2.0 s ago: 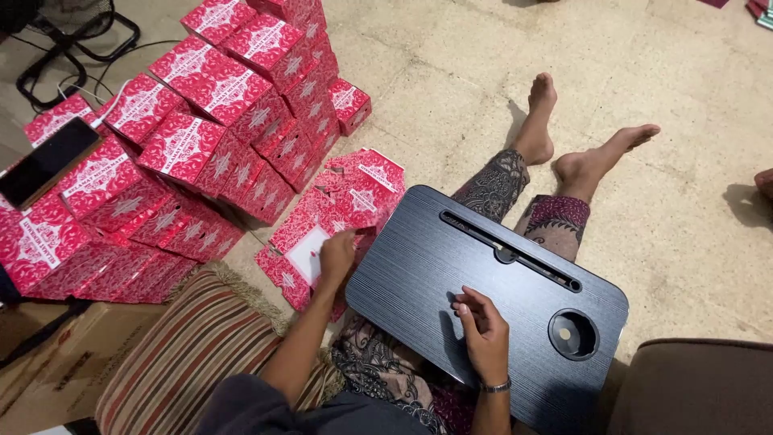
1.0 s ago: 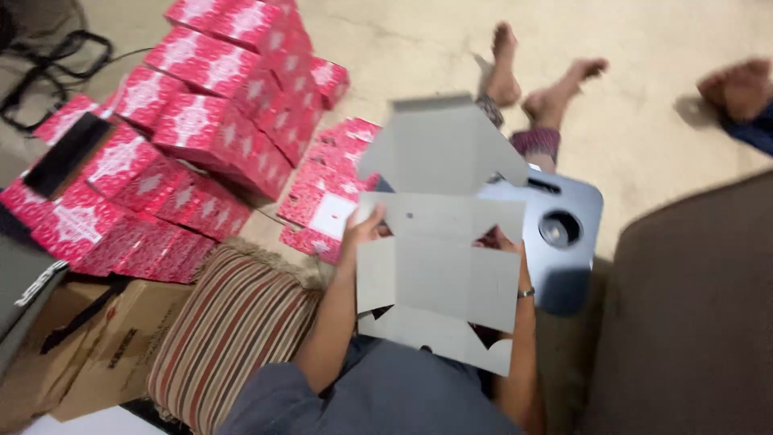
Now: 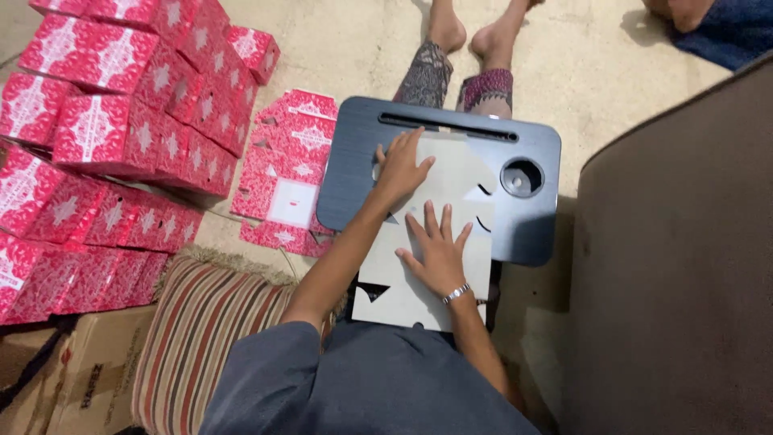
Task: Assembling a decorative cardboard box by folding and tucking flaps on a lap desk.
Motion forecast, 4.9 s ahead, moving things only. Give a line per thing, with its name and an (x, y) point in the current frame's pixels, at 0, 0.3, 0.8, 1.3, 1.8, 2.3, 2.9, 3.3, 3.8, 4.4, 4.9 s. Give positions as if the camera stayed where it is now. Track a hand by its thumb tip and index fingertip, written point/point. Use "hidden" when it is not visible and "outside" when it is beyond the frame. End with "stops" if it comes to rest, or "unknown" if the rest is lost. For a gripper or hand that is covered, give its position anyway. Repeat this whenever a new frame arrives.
pink patterned cardboard box blank: (429, 230) (426, 216) (426, 233) (430, 235) (435, 233) (439, 222) (420, 228) (423, 223) (420, 227) (423, 229) (425, 194)
left hand: (432, 159)/(422, 129) (425, 133)/(416, 105) (422, 176)/(418, 185) (410, 228)/(419, 195) (392, 219)/(414, 187) (388, 215)/(411, 183) (386, 191)/(418, 180) (406, 191)/(416, 165) (413, 188)/(417, 166) (435, 224)/(425, 176) (422, 202)/(435, 175)
right hand: (396, 248)/(407, 217) (395, 237)/(405, 203) (397, 226)/(408, 204) (412, 243)/(422, 219) (418, 239)/(428, 216) (450, 197)/(456, 205) (404, 204)/(411, 174) (407, 201)/(420, 164) (430, 193)/(439, 167) (455, 201)/(476, 174) (390, 289)/(397, 251)

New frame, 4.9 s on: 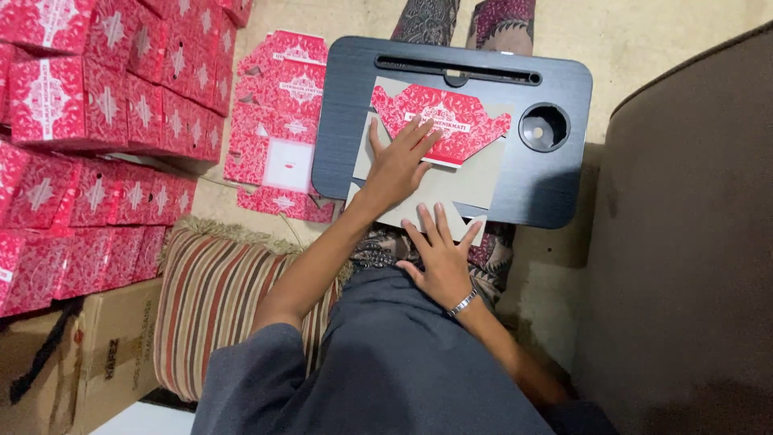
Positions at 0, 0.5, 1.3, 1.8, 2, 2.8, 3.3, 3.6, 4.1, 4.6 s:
pink patterned cardboard box blank: (431, 155) (441, 156) (438, 161) (440, 157) (440, 156) (438, 159) (439, 157) (437, 145) (441, 104) (439, 114)
left hand: (429, 164)/(442, 133) (420, 161)/(441, 152) (413, 182)/(415, 174) (417, 133)/(420, 104) (420, 136)/(422, 104) (402, 139)/(404, 93) (372, 139)/(391, 119) (376, 84)/(382, 81) (421, 228)/(433, 176) (415, 193)/(427, 188)
right hand: (397, 260)/(402, 221) (412, 228)/(421, 195) (408, 149)/(412, 121) (416, 146)/(418, 113) (428, 150)/(427, 113) (481, 156)/(491, 122) (504, 135)/(502, 128) (514, 89)/(517, 82) (430, 220)/(432, 167) (442, 193)/(449, 179)

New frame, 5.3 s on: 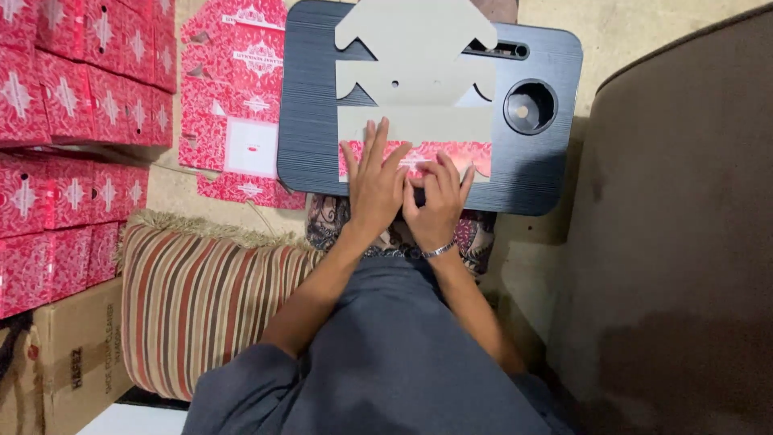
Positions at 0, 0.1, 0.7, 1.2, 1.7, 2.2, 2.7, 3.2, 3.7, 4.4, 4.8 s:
pink patterned cardboard box blank: (414, 99) (414, 98) (416, 99) (421, 98) (418, 99) (399, 98) (413, 109) (450, 123) (429, 123) (416, 91) (406, 114)
left hand: (406, 165)/(409, 146) (404, 172)/(405, 151) (392, 175)/(402, 138) (396, 184)/(368, 118) (396, 185)/(382, 147) (390, 177)/(369, 170) (393, 207)/(379, 216) (358, 169)/(369, 185) (359, 215)/(380, 217) (394, 214)/(392, 186) (430, 193)/(433, 168)
right hand: (408, 180)/(414, 185) (407, 179)/(414, 186) (444, 182)/(448, 189) (466, 182)/(474, 191) (465, 180)/(473, 189) (466, 184)/(470, 198) (480, 186)/(478, 210) (469, 233)/(478, 263) (473, 219)/(478, 239) (401, 214)/(411, 194) (415, 220)/(413, 191)

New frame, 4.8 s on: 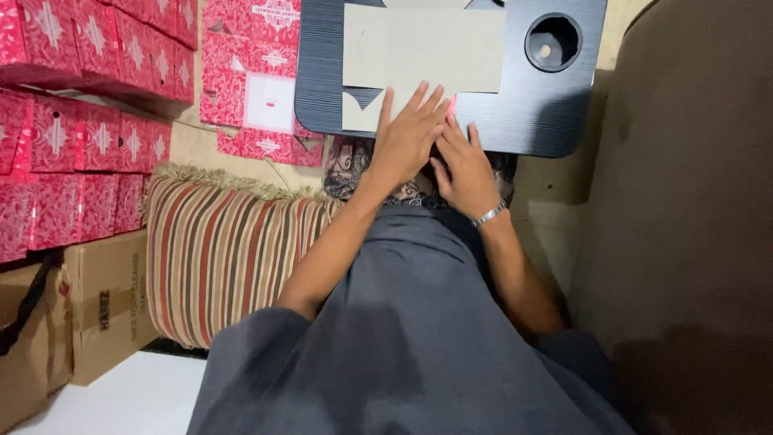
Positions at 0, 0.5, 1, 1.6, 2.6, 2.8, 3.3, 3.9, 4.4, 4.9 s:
pink patterned cardboard box blank: (423, 42) (417, 39) (414, 34) (411, 13) (416, 62) (420, 60) (418, 59) stops
left hand: (447, 127)/(450, 103) (448, 115)/(447, 103) (442, 114)/(446, 104) (441, 117)/(444, 104) (448, 157)/(442, 145) (445, 148)/(432, 128) (426, 157)/(450, 98) (442, 153)/(449, 102) (440, 152)/(445, 108) (444, 153)/(443, 114)
right hand: (431, 160)/(429, 128) (439, 167)/(445, 133) (446, 141)/(446, 110) (445, 122)/(463, 88) (464, 131)/(529, 90) (434, 141)/(446, 112) (431, 152)/(438, 127) (446, 140)/(453, 118) (444, 106)/(451, 86) (443, 85)/(449, 60)

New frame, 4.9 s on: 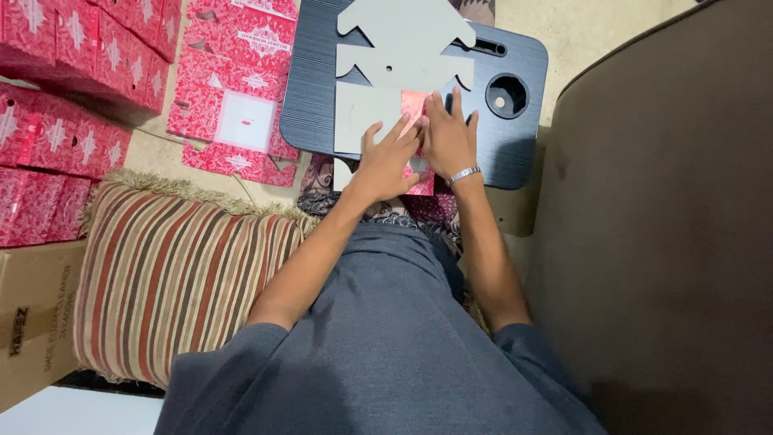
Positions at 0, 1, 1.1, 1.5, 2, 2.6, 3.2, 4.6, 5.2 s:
pink patterned cardboard box blank: (399, 91) (392, 144) (395, 145) (397, 145) (394, 144) (389, 142) (389, 141) (389, 149) (389, 148)
left hand: (420, 177)/(420, 143) (428, 157)/(425, 125) (429, 155)/(426, 124) (431, 154)/(423, 115) (421, 161)/(427, 119) (417, 164)/(425, 122) (422, 157)/(425, 120) (422, 137)/(437, 93) (421, 126)/(430, 94)
right hand: (423, 118)/(427, 99) (448, 158)/(474, 133) (443, 158)/(480, 129) (452, 152)/(489, 120) (406, 164)/(422, 139) (417, 168)/(428, 144) (417, 138)/(429, 116) (422, 128)/(431, 96) (429, 129)/(435, 97)

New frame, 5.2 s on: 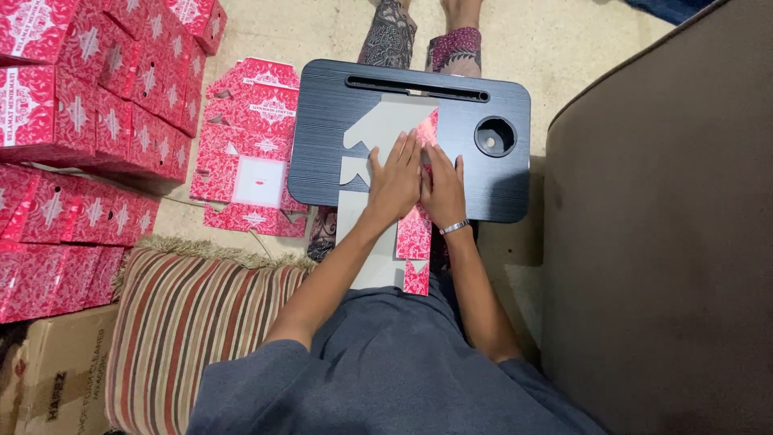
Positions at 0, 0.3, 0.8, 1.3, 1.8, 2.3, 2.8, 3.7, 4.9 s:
pink patterned cardboard box blank: (389, 193) (388, 195) (387, 193) (389, 192) (389, 191) (392, 159) (399, 131) (397, 116) (397, 116)
left hand: (416, 171)/(421, 141) (417, 170)/(421, 141) (415, 169)/(420, 142) (411, 170)/(421, 141) (414, 168)/(420, 141) (423, 134)/(425, 108) (380, 134)/(367, 97) (416, 233)/(411, 203) (380, 187)/(365, 155)
right hand: (424, 173)/(427, 144) (423, 183)/(426, 162) (425, 164)/(434, 139) (425, 135)/(435, 109) (426, 140)/(436, 109) (418, 197)/(419, 169) (411, 185)/(414, 158) (414, 170)/(418, 147) (394, 202)/(403, 194)

